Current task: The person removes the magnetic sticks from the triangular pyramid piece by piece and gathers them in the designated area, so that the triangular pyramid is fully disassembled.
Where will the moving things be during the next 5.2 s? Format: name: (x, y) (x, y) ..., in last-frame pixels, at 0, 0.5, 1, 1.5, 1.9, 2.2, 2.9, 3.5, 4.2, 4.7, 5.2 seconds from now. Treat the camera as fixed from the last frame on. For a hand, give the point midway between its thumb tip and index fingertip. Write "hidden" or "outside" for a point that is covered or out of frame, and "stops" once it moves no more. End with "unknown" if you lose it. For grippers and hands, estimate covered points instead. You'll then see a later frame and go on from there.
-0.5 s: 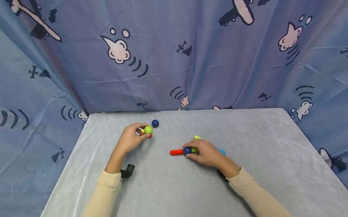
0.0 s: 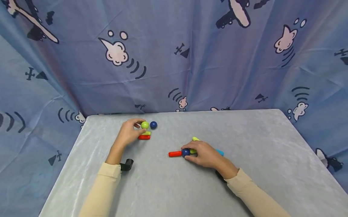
lime green ball: (145, 125) (145, 124) (149, 125) (152, 126) stops
red magnetic stick: (175, 154) (175, 154) (175, 154) (175, 154) (175, 154) (172, 154) (166, 162) stops
dark blue ball: (185, 153) (185, 153) (186, 153) (186, 153) (186, 152) (183, 153) (177, 161) stops
neon yellow magnetic stick: (193, 151) (193, 151) (193, 151) (193, 151) (193, 151) (190, 152) (183, 160) stops
neon yellow magnetic stick: (196, 139) (196, 139) (196, 139) (196, 139) (196, 139) (193, 140) (189, 147) (189, 148) (186, 146) stops
light blue magnetic stick: (220, 153) (220, 153) (220, 153) (220, 153) (220, 153) (218, 154) (211, 161) (210, 161) hidden hidden (214, 160)
left hand: (152, 125) (151, 123) (155, 125) (158, 125) (155, 124) (163, 145) (175, 162) (174, 162) (171, 162) stops
right hand: (189, 153) (189, 153) (189, 153) (189, 153) (188, 153) (186, 154) (180, 161) (179, 161) (183, 160) (181, 162) (181, 163)

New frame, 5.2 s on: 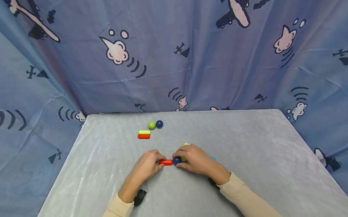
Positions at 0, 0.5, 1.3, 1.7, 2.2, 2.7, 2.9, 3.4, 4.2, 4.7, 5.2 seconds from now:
red magnetic stick: (166, 162) (153, 155) (143, 142) stops
left hand: (171, 162) (157, 155) (146, 143) (145, 142) (146, 141) (148, 145) (149, 146) (145, 141) (145, 140) (144, 140) (159, 153)
right hand: (180, 161) (181, 160) (181, 160) (181, 161) (181, 161) (186, 158) (187, 159) stops

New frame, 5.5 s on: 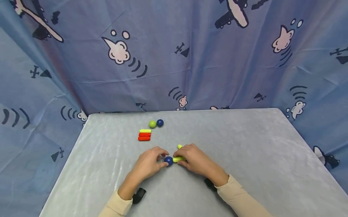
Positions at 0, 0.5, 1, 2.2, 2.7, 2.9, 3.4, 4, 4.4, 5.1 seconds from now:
dark blue ball: (169, 161) (167, 161) (167, 161) (165, 160) (161, 159) (162, 159) (162, 159) (160, 146) (159, 134) (160, 127)
left hand: (174, 160) (175, 161) (175, 161) (171, 159) (168, 159) (169, 160) (169, 160) (167, 147) (166, 135) (167, 127)
right hand: (181, 160) (179, 160) (180, 161) (183, 160) (194, 159) (196, 158) stops

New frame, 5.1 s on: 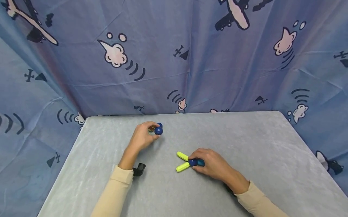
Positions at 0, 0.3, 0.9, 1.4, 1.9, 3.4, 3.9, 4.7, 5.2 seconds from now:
dark blue ball: (159, 131) (163, 127) (165, 124) (166, 126) stops
neon yellow magnetic stick: (183, 167) (183, 167) (183, 167) (183, 166) hidden (170, 170) (171, 171) (166, 172) (165, 171)
neon yellow magnetic stick: (183, 156) (183, 156) (183, 156) (183, 156) hidden (171, 159) stops
dark blue ball: (192, 162) (193, 162) (193, 162) (193, 162) hidden (180, 165) (180, 165) stops
light blue magnetic stick: (201, 163) (201, 163) (201, 163) (201, 163) hidden (187, 166) (187, 166) (189, 164) (190, 164)
left hand: (166, 131) (170, 127) (171, 125) (173, 127) (173, 128) (177, 171) (176, 172) (170, 172) (170, 172)

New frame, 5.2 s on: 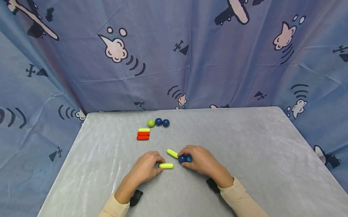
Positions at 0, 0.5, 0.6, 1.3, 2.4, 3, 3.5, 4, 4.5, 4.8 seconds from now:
neon yellow magnetic stick: (166, 166) (155, 156) (150, 153) (142, 145) (142, 142) stops
left hand: (170, 166) (159, 158) (154, 154) (144, 145) (145, 142) (144, 143) (145, 142) (166, 154) (174, 156) (174, 156)

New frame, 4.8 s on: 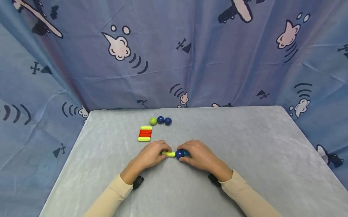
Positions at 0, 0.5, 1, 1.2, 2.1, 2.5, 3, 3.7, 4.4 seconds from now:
neon yellow magnetic stick: (169, 154) (169, 156) (167, 156) (167, 156) (166, 156) (163, 155) (152, 151) (142, 145) (144, 143)
left hand: (176, 154) (176, 155) (173, 156) (173, 157) (170, 157) (168, 156) (156, 152) (146, 146) (148, 145)

